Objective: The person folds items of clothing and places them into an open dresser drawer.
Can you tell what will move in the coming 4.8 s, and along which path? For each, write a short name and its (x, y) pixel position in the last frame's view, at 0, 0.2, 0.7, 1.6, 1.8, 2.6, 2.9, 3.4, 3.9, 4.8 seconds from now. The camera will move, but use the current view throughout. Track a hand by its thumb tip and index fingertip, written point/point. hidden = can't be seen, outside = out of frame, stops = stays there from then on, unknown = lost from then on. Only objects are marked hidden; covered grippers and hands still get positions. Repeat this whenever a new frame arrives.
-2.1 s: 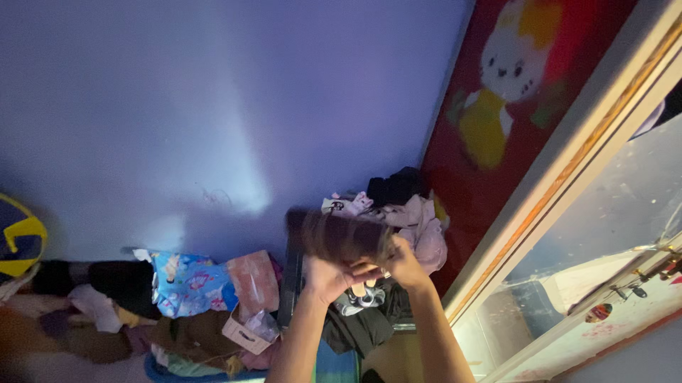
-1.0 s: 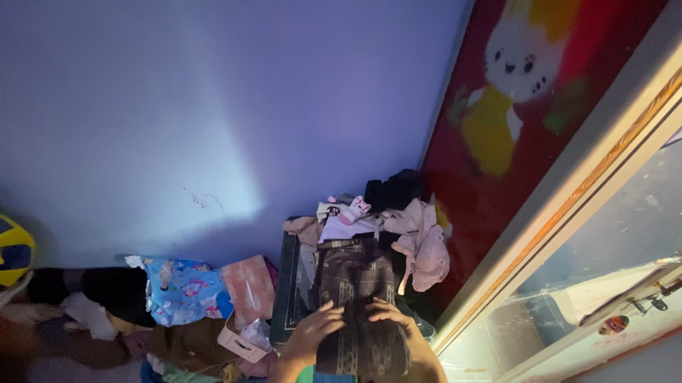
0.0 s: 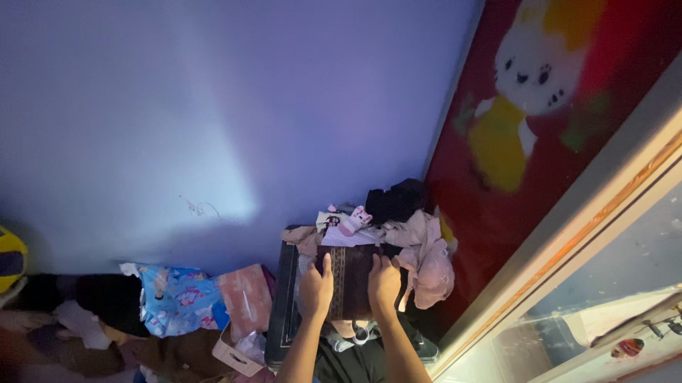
left hand: (326, 257)/(316, 265) (325, 257)/(318, 266) (323, 265)/(319, 274) (349, 284)/(347, 260) (348, 286)/(346, 262) (345, 282)/(331, 259) (342, 281)/(322, 258) (338, 281)/(338, 258) (337, 279)/(330, 260) (338, 283)/(324, 263)
right hand: (376, 255)/(381, 262) (377, 258)/(378, 269) (374, 266)/(377, 272) (353, 283)/(357, 261) (352, 285)/(357, 262) (351, 282)/(374, 260) (354, 279)/(387, 263) (346, 281)/(346, 259) (342, 275)/(363, 252) (352, 281)/(378, 263)

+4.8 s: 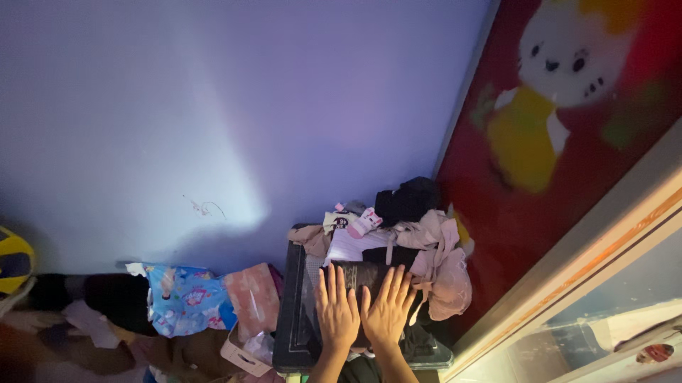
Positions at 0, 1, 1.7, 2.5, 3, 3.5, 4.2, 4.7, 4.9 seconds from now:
brown patterned cloth: (360, 294) (370, 300) (372, 306) (374, 310) (366, 306) (373, 313) outside outside outside
left hand: (351, 290)/(337, 268) (366, 308)/(349, 280) (374, 330)/(347, 294) (375, 344)/(346, 300) (355, 327)/(329, 306) (329, 308)/(339, 309) (335, 338)/(329, 320) (324, 355)/(324, 350) (319, 369)/(320, 363)
right hand: (366, 288)/(394, 269) (378, 308)/(398, 287) (387, 316)/(407, 301) (398, 314)/(403, 324) (371, 303)/(400, 295) (393, 308)/(394, 301) (376, 337)/(381, 335) (368, 372)/(370, 360) (363, 382)/(364, 373)

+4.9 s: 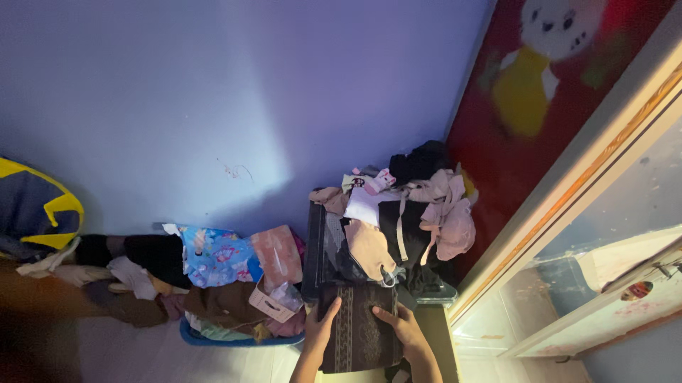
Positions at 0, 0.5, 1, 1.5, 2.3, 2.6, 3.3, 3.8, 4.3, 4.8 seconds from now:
brown patterned cloth: (359, 327) (351, 343) (346, 338) (344, 324) (339, 325) (352, 325) stops
black folded garment: (374, 307) (374, 307) (374, 307) (374, 307) (374, 307) (374, 307) (370, 295) (366, 286) (351, 281) (356, 272)
left hand: (337, 300)/(337, 300) (334, 325)/(325, 315) (334, 324)/(317, 318) (335, 320)/(322, 299) (341, 326)/(335, 313) (344, 330)/(337, 312) (363, 292)/(351, 302) (354, 276)/(333, 270) (333, 266)/(318, 251) (336, 259)/(332, 247)
right hand: (375, 308)/(376, 306) (369, 341)/(369, 328) (358, 335)/(366, 329) (355, 320)/(367, 314) (343, 331)/(347, 320) (350, 326)/(355, 328) (386, 291)/(393, 289) (381, 273)/(398, 267) (369, 256)/(379, 252) (385, 265)/(385, 263)

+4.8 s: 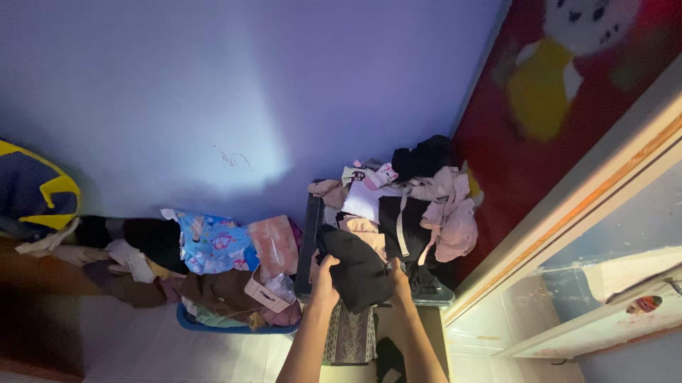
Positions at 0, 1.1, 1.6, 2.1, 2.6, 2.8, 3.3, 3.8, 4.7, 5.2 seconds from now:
black folded garment: (357, 270) (331, 362) outside (337, 378) (335, 343) (343, 321) (365, 273) (373, 289) (361, 307) (363, 310)
bunch of lavender and black garments: (390, 362) (390, 362) (388, 378) (393, 373) (399, 326) (403, 247) (403, 187) (397, 190) stops
left hand: (337, 258)/(333, 245) (323, 338)/(327, 333) (334, 352)/(340, 363) (336, 348)/(341, 357) (324, 320)/(340, 319) (328, 294)/(345, 297) (350, 249)/(353, 248) (347, 266)/(348, 266) (338, 287)/(366, 290) (341, 291)/(359, 295)
right hand: (387, 263)/(388, 261) (358, 348)/(374, 331) outside/(388, 365) outside/(399, 359) (408, 345)/(414, 301) (414, 262)/(424, 234) (404, 220)/(423, 208) (384, 279)/(389, 271) (364, 295)/(373, 292) (382, 293)/(376, 292)

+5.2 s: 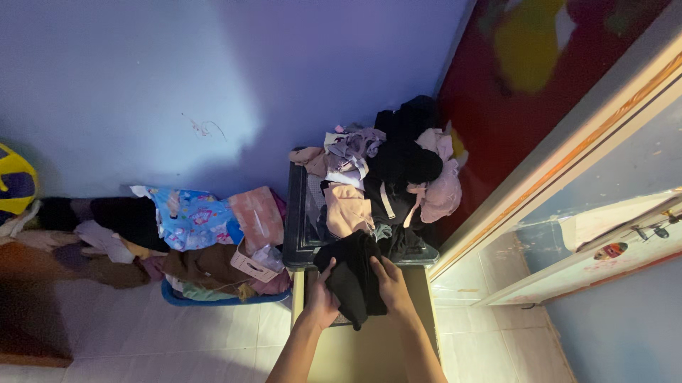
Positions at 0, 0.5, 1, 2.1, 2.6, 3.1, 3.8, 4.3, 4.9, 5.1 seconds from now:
black folded garment: (353, 277) (356, 279) (351, 282) (345, 276) (345, 272) (345, 288) (361, 278) (359, 281) (352, 286) (350, 292)
left hand: (330, 261)/(348, 263) (327, 261)/(346, 260) (335, 260)/(344, 258) (334, 268)/(348, 265) (340, 264)/(343, 262) (353, 279)/(347, 267) (357, 299)/(351, 263) (330, 273)/(329, 279) (321, 271)/(319, 264) (317, 276)/(317, 269)
right hand: (371, 260)/(365, 259) (372, 259)/(372, 256) (357, 270)/(360, 264) (343, 283)/(353, 261) (351, 282)/(347, 270) (356, 280)/(366, 236) (367, 282)/(365, 261) (380, 265)/(378, 256) (382, 267)/(376, 267) (378, 277)/(372, 277)

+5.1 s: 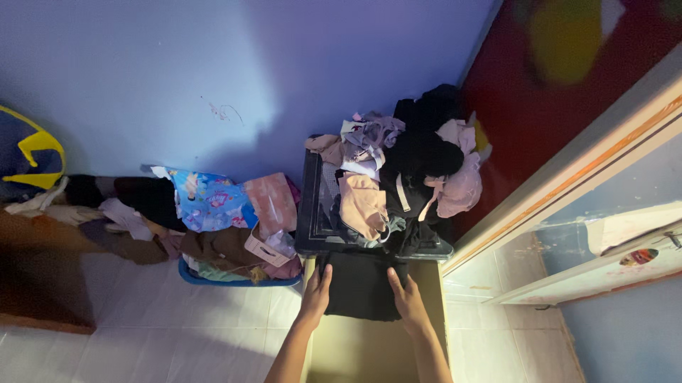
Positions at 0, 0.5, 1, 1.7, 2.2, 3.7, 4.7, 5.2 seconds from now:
black folded garment: (361, 285) (354, 316) (346, 331) (344, 335) (345, 332) (343, 340) (349, 339) hidden
left hand: (328, 267)/(329, 260) (327, 296)/(327, 294) (326, 314)/(314, 305) (321, 339)/(319, 312) (324, 344)/(325, 310) (328, 360)/(333, 324) (349, 284)/(347, 268) (363, 241)/(361, 220)
right hand: (391, 272)/(385, 271) (380, 302)/(380, 304) (362, 321)/(366, 322) (356, 343)/(362, 328) (359, 332)/(371, 327) (358, 344)/(351, 325) (356, 281)/(355, 274) (375, 232)/(377, 221)

